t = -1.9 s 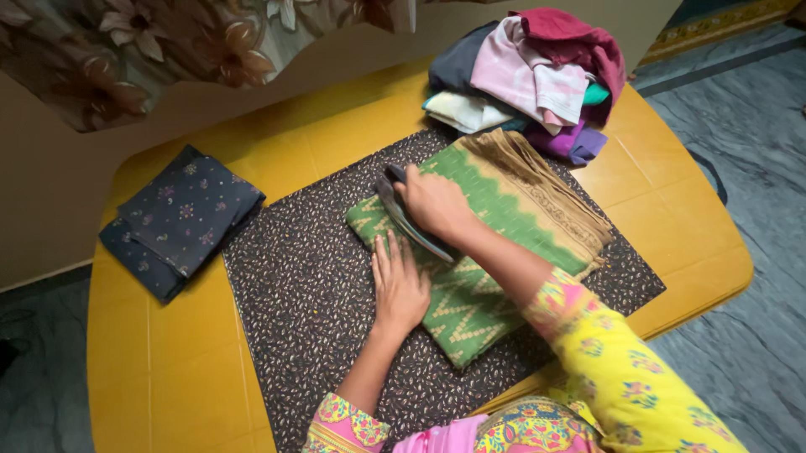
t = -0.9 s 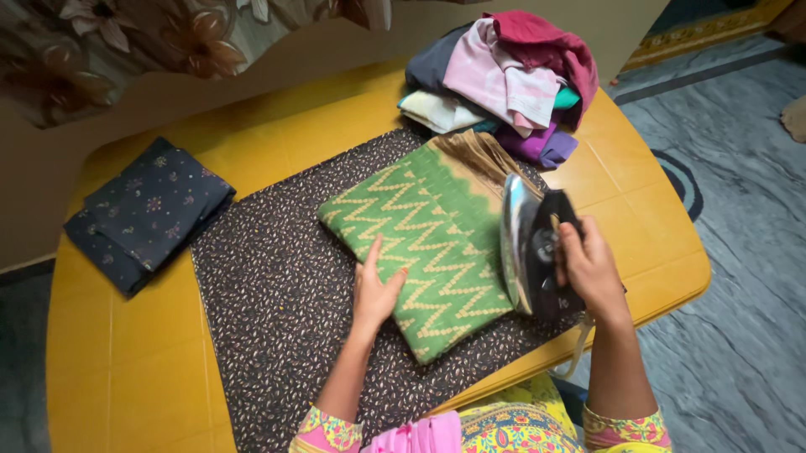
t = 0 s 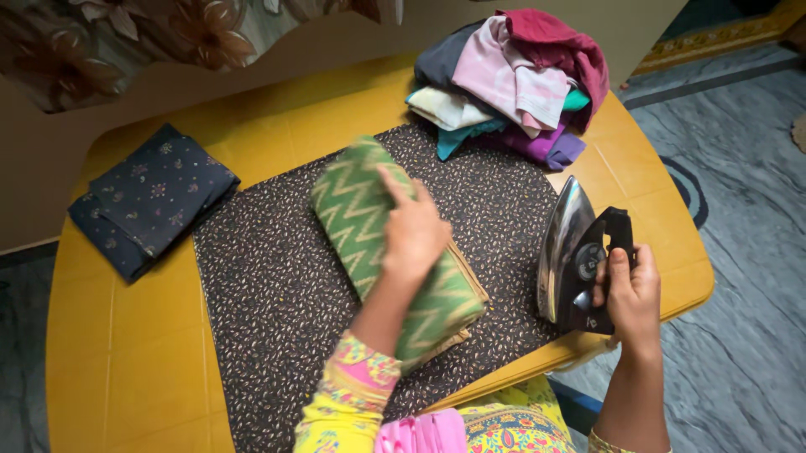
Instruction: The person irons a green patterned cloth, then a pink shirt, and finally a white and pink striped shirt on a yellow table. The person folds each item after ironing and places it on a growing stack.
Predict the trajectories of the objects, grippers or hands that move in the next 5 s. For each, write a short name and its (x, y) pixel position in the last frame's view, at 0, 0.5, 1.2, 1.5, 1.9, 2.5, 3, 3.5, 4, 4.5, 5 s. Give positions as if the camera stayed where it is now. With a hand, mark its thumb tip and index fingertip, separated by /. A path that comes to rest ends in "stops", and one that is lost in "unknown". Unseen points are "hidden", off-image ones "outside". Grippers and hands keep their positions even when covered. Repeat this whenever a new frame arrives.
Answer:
black and silver clothes iron: (583, 264) (513, 266) (338, 205) (381, 221) (446, 270) (390, 176) (429, 307) (347, 257) (360, 246) (504, 318) (572, 274)
green patterned cloth with gold border: (397, 252) (399, 258) (379, 265) (386, 274) (378, 260) (378, 268) (364, 272) (364, 272) (364, 272) (399, 269) (371, 188)
left hand: (438, 219)/(410, 180) (427, 309)/(368, 236) (421, 310)/(351, 248) (415, 298)/(351, 247) (413, 298)/(350, 245) (412, 301)/(352, 246) (298, 273)/(315, 240) (296, 275)/(321, 244) (299, 252)/(317, 246) (394, 257)/(361, 236) (362, 240)/(371, 167)
right hand: (615, 248)/(612, 254) (530, 247)/(530, 242) (315, 170)/(335, 165) (361, 186)/(379, 180) (432, 237)/(455, 235) (374, 135)/(393, 138) (410, 281)/(429, 270) (325, 229)/(346, 222) (340, 216)/(359, 207) (506, 290)/(519, 282) (591, 255)/(591, 258)

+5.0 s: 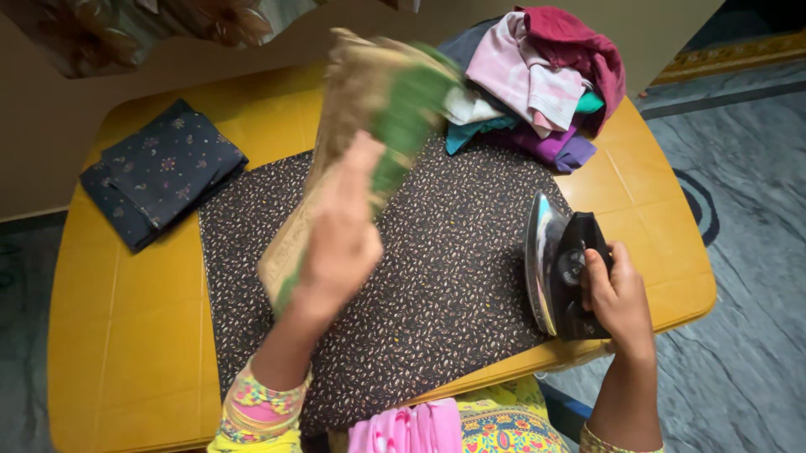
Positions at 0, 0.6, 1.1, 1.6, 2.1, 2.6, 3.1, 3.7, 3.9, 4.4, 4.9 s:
black and silver clothes iron: (567, 271) (483, 272) (376, 237) (441, 261) (458, 220) (463, 194) (602, 203) (617, 201) (622, 220) (625, 217) (645, 218)
green patterned cloth with gold border: (359, 164) (404, 259) (400, 260) (399, 265) (397, 266) (400, 267) (416, 266) (212, 140) (79, 140) (129, 195) (129, 191)
left hand: (358, 222)/(368, 150) (407, 281)/(387, 236) (371, 266)/(359, 251) (368, 263)/(356, 250) (370, 260)/(358, 245) (181, 263)/(181, 269) (403, 273)/(358, 240) (192, 177)/(162, 171) (127, 174)/(90, 199) (165, 228)/(122, 253) (233, 226)/(234, 224)
right hand: (587, 252)/(587, 255) (495, 260)/(502, 246) (365, 218)/(386, 214) (437, 234)/(458, 230) (459, 181)/(479, 182) (463, 171)/(479, 166) (615, 195)/(618, 199) (633, 197)/(632, 193) (639, 212)/(640, 204) (649, 223)/(655, 204) (646, 235)/(671, 221)

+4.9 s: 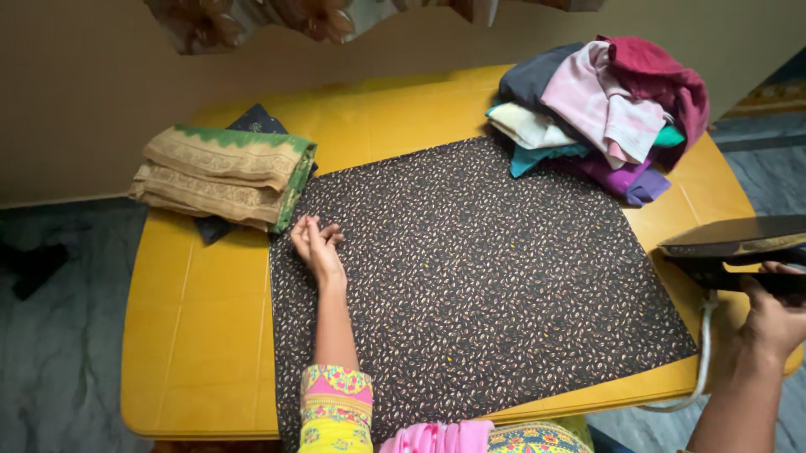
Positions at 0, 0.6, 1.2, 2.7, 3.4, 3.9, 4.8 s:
black and silver clothes iron: (743, 254) (760, 249) stops
dark pink shirt: (662, 77) (662, 77) (578, 38) (446, 228) (494, 273) (441, 238) (421, 248)
left hand: (308, 220)/(307, 218) (302, 220)/(311, 216) (329, 221)/(336, 216) (403, 255)/(397, 246) (352, 251)/(344, 230) (465, 398)/(459, 372) (336, 234)/(306, 219)
right hand: (741, 273)/(774, 261) (608, 159)/(635, 139) (593, 84)/(603, 64) (535, 263)/(526, 250) (653, 201)/(643, 177) (632, 239)/(606, 238) (527, 168)/(529, 153)

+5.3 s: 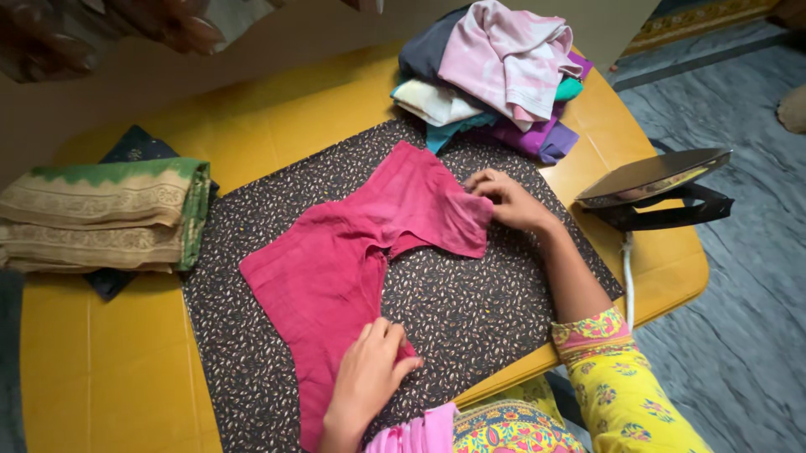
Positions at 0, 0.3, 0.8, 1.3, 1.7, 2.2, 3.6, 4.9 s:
black and silver clothes iron: (655, 190) (655, 190) (655, 190) (655, 190) (655, 190) (655, 190) (344, 333) (364, 244)
dark pink shirt: (353, 245) (353, 244) (359, 251) (358, 251) (355, 270) (357, 266) (347, 251) (348, 311)
left hand: (417, 362)/(400, 343) (402, 359)/(395, 347) (410, 380)/(398, 358) (371, 391)/(360, 379) (313, 415)/(299, 416) (280, 437)/(245, 435) (374, 384)/(280, 328) (330, 259)/(311, 229)
right hand: (478, 210)/(474, 202) (474, 176)/(473, 171) (543, 162)/(534, 146) (515, 271)/(510, 264) (400, 377)/(389, 361) (670, 247)/(714, 240) (346, 329)/(327, 286) (353, 223)/(351, 181)

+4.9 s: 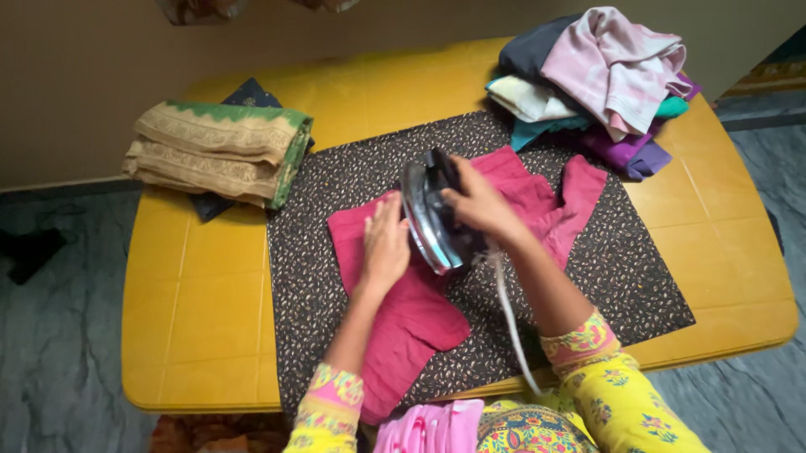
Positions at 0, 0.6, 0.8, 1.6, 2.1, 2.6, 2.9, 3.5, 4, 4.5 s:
black and silver clothes iron: (441, 214) (450, 208) (490, 197) (659, 220) (763, 201) (776, 222) stops
dark pink shirt: (409, 277) (429, 244) (430, 222) (448, 212) (448, 212) (448, 218) (447, 219) (452, 219) (447, 234) (457, 245)
left hand: (404, 223)/(392, 192) (440, 243)/(392, 192) (439, 243)/(393, 193) (439, 238)/(395, 189) (453, 281)/(443, 249) (473, 347)/(452, 328) (464, 334)/(452, 330) (386, 289)/(390, 291) (412, 245)/(409, 240) (439, 281)/(445, 259)
right hand: (436, 191)/(442, 151) (441, 192)/(445, 174) (486, 179)/(494, 163) (671, 210)/(697, 200) (766, 216)/outside (761, 247)/outside (769, 259)/outside (558, 259)/(556, 248) (507, 228)/(508, 215) (466, 278)/(451, 263)

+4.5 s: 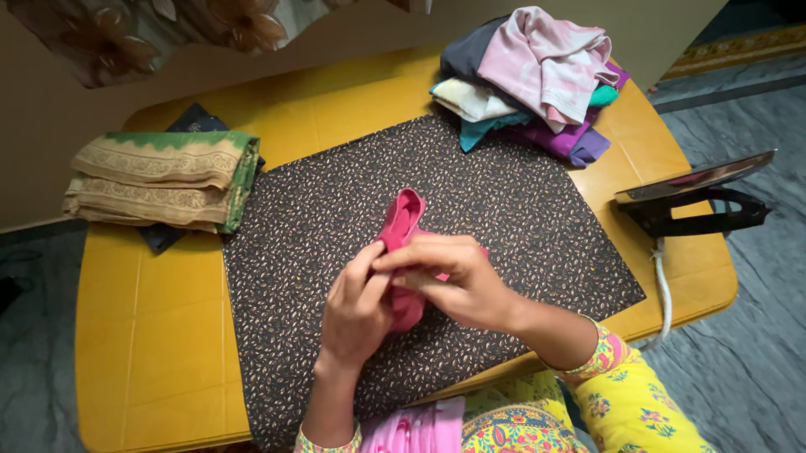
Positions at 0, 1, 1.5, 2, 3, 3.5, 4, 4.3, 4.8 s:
black and silver clothes iron: (694, 198) (694, 198) (694, 198) (694, 198) (505, 228) (415, 234) (368, 171) (379, 178) (419, 208)
dark pink shirt: (405, 245) (416, 257) (366, 114) (408, 209) (408, 209) (397, 185) (411, 223) (409, 225) (390, 205)
left hand: (386, 281)/(387, 259) (319, 309)/(324, 284) (236, 151)/(258, 122) (446, 360)/(448, 346) (384, 300)/(385, 281) (426, 304)/(383, 224) (429, 306)/(392, 228) (426, 301)/(407, 237) (426, 303)/(398, 234)
right hand: (405, 274)/(388, 261) (501, 228)/(505, 168) (454, 105)/(447, 65) (576, 256)/(565, 245) (526, 211)/(530, 206) (418, 225)/(430, 205) (369, 156)/(364, 117) (386, 164)/(372, 123) (437, 204)/(436, 157)

